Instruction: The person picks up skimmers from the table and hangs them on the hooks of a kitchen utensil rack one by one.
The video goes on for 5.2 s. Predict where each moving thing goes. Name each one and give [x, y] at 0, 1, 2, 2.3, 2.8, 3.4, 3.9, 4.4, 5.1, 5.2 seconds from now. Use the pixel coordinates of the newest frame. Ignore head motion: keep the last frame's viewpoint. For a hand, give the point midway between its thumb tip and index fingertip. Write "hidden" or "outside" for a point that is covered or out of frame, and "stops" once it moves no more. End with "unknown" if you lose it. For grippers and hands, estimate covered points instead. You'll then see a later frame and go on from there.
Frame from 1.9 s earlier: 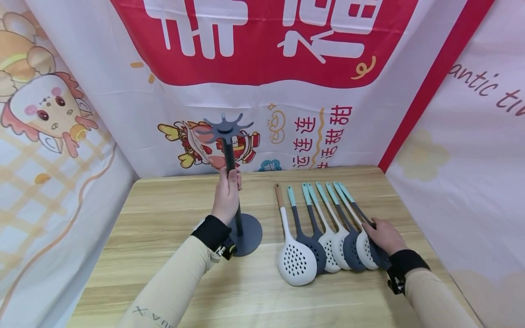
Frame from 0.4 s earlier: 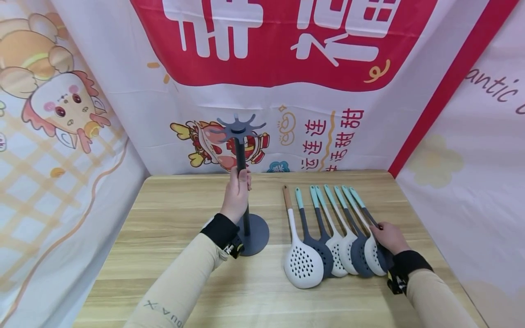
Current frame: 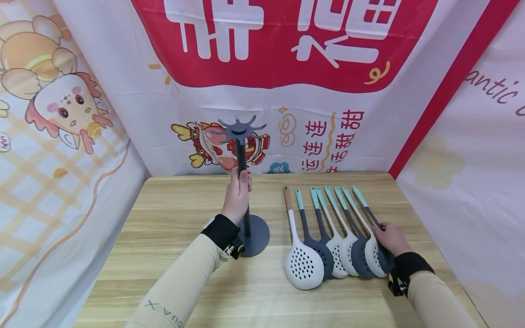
dark gray skimmer with mint handle: [381, 227] [381, 225] [380, 223] [380, 222] [378, 219] [377, 217] [375, 215] [371, 214] [367, 211] [366, 211]
right hand: [372, 226] [374, 225] [372, 223] [370, 220] [369, 217] [368, 214] [366, 211] [362, 211] stops

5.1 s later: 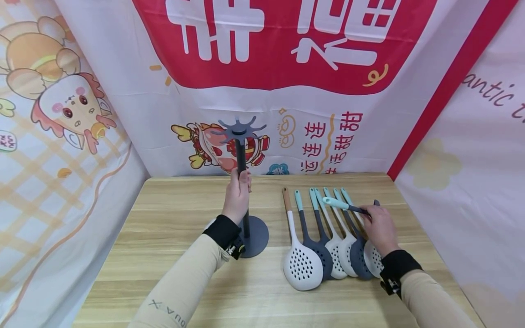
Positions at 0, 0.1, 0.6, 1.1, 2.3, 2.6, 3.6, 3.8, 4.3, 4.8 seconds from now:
dark gray skimmer with mint handle: [365, 211] [364, 211] [361, 210] [357, 207] [348, 202] [347, 201] [346, 194] [346, 194] [344, 192] [339, 190]
right hand: [357, 210] [356, 210] [354, 209] [352, 207] [344, 201] [343, 200] [341, 195] [341, 195] [337, 193] [331, 192]

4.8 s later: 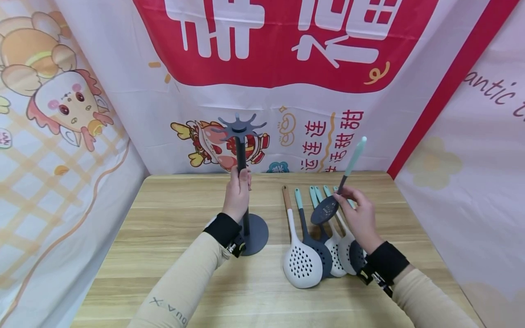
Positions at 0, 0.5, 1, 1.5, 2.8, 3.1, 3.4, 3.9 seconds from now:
dark gray skimmer with mint handle: [340, 190] [336, 187] [330, 185] [321, 183] [290, 184] [287, 184] [284, 186] [281, 187]
right hand: [332, 191] [328, 191] [322, 190] [314, 190] [285, 192] [283, 193] [280, 195] [278, 197]

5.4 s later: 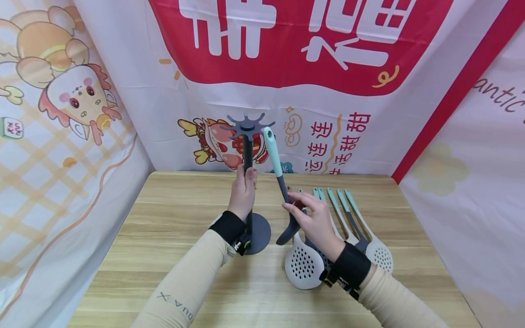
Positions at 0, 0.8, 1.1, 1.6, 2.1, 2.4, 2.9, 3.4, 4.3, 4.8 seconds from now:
dark gray skimmer with mint handle: [283, 190] [281, 191] [278, 191] [273, 190] [267, 189] stops
right hand: [280, 200] [278, 202] [276, 202] [272, 205] [269, 211] [267, 211] [267, 210] [277, 209] [305, 206] [315, 207]

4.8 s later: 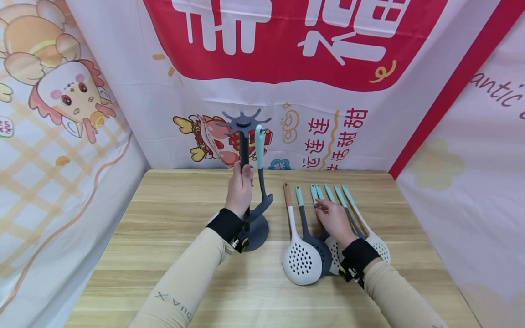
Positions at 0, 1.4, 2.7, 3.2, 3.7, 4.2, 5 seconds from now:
right hand: [312, 204] [345, 213] [359, 222] [359, 227] stops

